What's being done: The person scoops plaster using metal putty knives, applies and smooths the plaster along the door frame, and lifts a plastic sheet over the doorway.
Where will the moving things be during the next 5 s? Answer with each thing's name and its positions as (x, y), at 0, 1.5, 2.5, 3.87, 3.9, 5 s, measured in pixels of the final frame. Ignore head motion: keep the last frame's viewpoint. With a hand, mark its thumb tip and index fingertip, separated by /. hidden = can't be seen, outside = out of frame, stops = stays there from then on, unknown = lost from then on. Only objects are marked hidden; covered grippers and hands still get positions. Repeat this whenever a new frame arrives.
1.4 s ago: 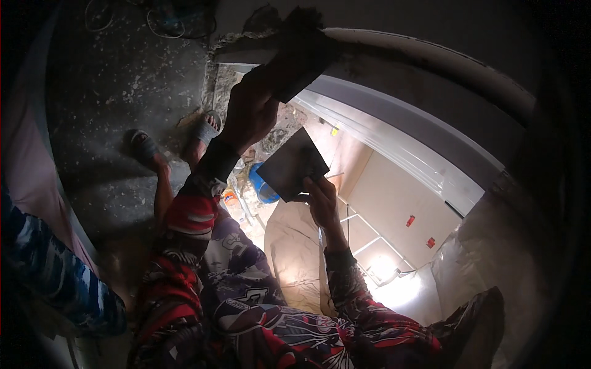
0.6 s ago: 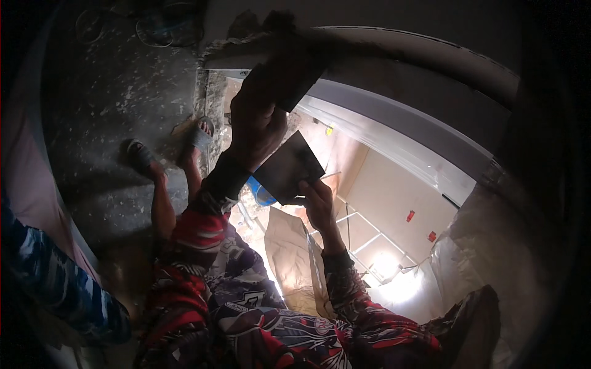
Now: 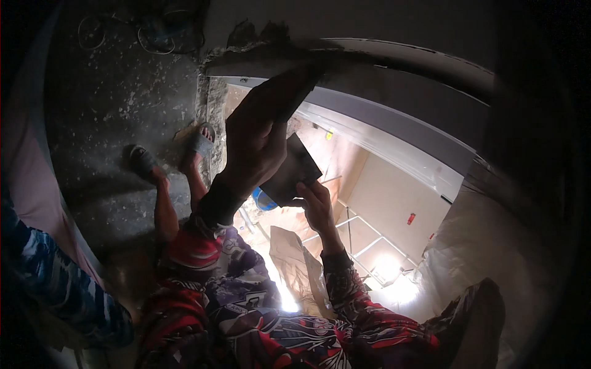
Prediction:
metal putty knife: (300, 88) (199, 148) (178, 168) (201, 123) (215, 115) (342, 97)
metal putty knife: (294, 171) (244, 122) (229, 154) (259, 171) (263, 173) (303, 181)
left hand: (280, 118)/(297, 86) (189, 165)/(202, 135) (160, 154)/(168, 132) (199, 153)/(197, 128) (200, 148)/(196, 122) (307, 142)/(334, 116)
right hand: (301, 184)/(293, 177) (261, 145)/(247, 135) (239, 179)/(235, 169) (275, 186)/(268, 186) (275, 184)/(267, 183) (306, 185)/(299, 187)

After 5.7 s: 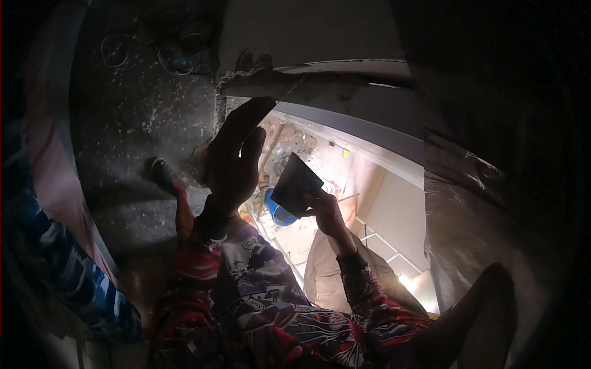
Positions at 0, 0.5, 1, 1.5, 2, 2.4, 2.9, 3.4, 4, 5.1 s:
metal putty knife: (280, 100) (245, 116) (341, 155) (162, 161) (111, 152) (125, 129) (172, 143) (230, 142) (269, 143) (281, 165)
metal putty knife: (296, 185) (296, 188) (296, 189) (296, 190) (241, 190) (255, 198) (286, 204) (321, 203) (294, 173) (262, 176)
beige plastic sheet: (476, 217) (476, 217) (476, 217) (476, 217) (504, 296) (480, 300) (417, 292) hidden hidden hidden
left hand: (259, 131)/(263, 105) (237, 127)/(235, 112) (299, 202)/(302, 176) (150, 178)/(153, 163) (102, 166)/(104, 161) (117, 138)/(116, 142) (180, 150)/(184, 146) (281, 178)/(281, 175) (267, 143)/(267, 143) (281, 160)/(283, 164)
right hand: (307, 195)/(301, 194) (307, 198)/(301, 197) (302, 203)/(297, 198) (304, 196)/(300, 194) (247, 206)/(246, 198) (261, 211)/(260, 206) (292, 209)/(290, 206) (325, 207)/(323, 204) (299, 178)/(298, 177) (262, 180)/(261, 178)

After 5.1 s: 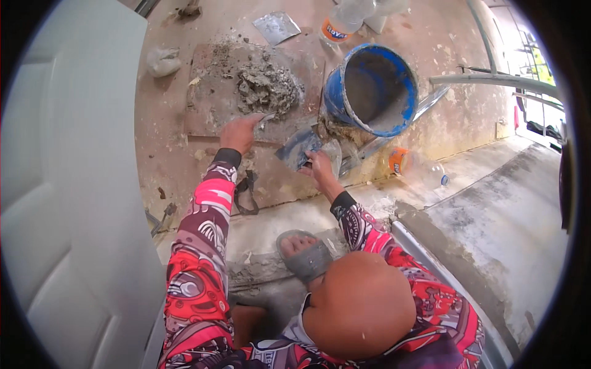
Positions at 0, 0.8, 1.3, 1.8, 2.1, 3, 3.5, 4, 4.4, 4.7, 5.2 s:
metal putty knife: (263, 120) (281, 123) (266, 125) (239, 136) (224, 142) (182, 159) (236, 162) (188, 169) (190, 173) (190, 185) (210, 172)
metal putty knife: (299, 149) (296, 136) (294, 138) (268, 115) (262, 128) (234, 158) (271, 145) (279, 123) (238, 180) (254, 166) (259, 150)
left hand: (250, 124)/(261, 113) (268, 127)/(273, 124) (259, 133)/(262, 124) (212, 152)/(234, 132) (206, 160)/(219, 136) (191, 178)/(192, 165) (214, 195)/(217, 169) (196, 195)/(197, 188) (200, 195)/(204, 182) (183, 208)/(180, 193) (193, 202)/(195, 178)
right hand: (308, 151)/(304, 150) (299, 136)/(298, 135) (303, 139)/(301, 139) (280, 127)/(271, 119) (286, 130)/(278, 123) (278, 177)/(256, 154) (276, 162)/(268, 161) (304, 138)/(295, 134) (276, 184)/(259, 161) (275, 173)/(264, 170) (290, 163)/(278, 157)

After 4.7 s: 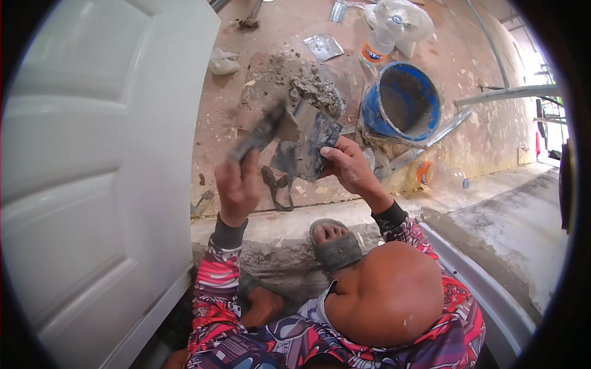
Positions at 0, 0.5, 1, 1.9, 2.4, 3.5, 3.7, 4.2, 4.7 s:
metal putty knife: (260, 134) (267, 146) (252, 140) (246, 152) (244, 204) outside hidden hidden hidden
metal putty knife: (307, 141) (316, 123) (296, 127) (268, 112) (257, 157) (210, 176) (193, 203) (197, 212) (196, 218)
left hand: (249, 154)/(251, 137) (246, 170)/(254, 148) (244, 161)/(245, 148) (236, 183)/(243, 150) (235, 226)/(237, 203) outside unknown
right hand: (325, 149)/(315, 147) (339, 135)/(330, 131) (315, 135)/(307, 135) (284, 119)/(281, 123) (271, 155)/(265, 160) (225, 161)/(203, 159) (200, 188)/(185, 190) (201, 194)/(191, 198) (199, 198)/(190, 202)

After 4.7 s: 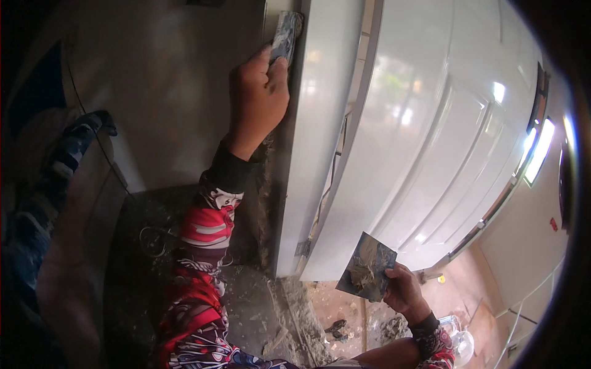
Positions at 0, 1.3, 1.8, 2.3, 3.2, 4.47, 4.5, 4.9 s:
metal putty knife: (284, 37) (296, 40) (269, 7) (300, 13) (305, 60) (255, 241) (254, 241) (233, 225)
metal putty knife: (367, 268) (364, 267) (361, 267) (363, 266) (364, 268) (287, 248) (289, 247) (301, 244)
left hand: (286, 57)/(279, 66) (293, 73)/(293, 63) (254, 23)/(259, 5) (271, 29)/(288, 12) (273, 86)/(291, 63) (225, 255)/(246, 235) (225, 255)/(245, 235) (217, 230)/(222, 232)
right hand: (390, 270)/(377, 263) (386, 272)/(377, 267) (385, 271)/(372, 262) (385, 271)/(375, 265) (388, 272)/(376, 265) (306, 251)/(294, 244) (308, 251)/(297, 243) (320, 251)/(310, 243)

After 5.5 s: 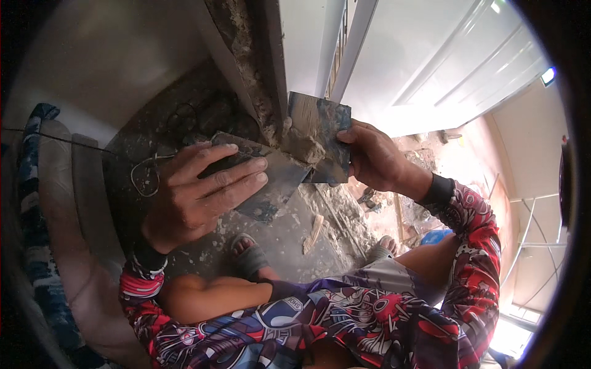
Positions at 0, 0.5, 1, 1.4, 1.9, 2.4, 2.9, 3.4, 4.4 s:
metal putty knife: (263, 180) (284, 194) (134, 8) hidden hidden hidden hidden hidden outside
metal putty knife: (317, 137) (326, 145) (340, 132) (351, 133) (363, 134) (358, 131) (359, 129) (356, 131) (350, 126)
left hand: (223, 190)/(251, 178) (248, 212)/(284, 197) (116, 57)/(123, 30) unknown
right hand: (344, 132)/(325, 130) (351, 145)/(332, 139) (369, 136)/(348, 126) (380, 135)/(362, 125) (392, 136)/(377, 128) (387, 133)/(370, 123) (389, 134)/(372, 122) (386, 134)/(367, 123) (381, 127)/(349, 112)

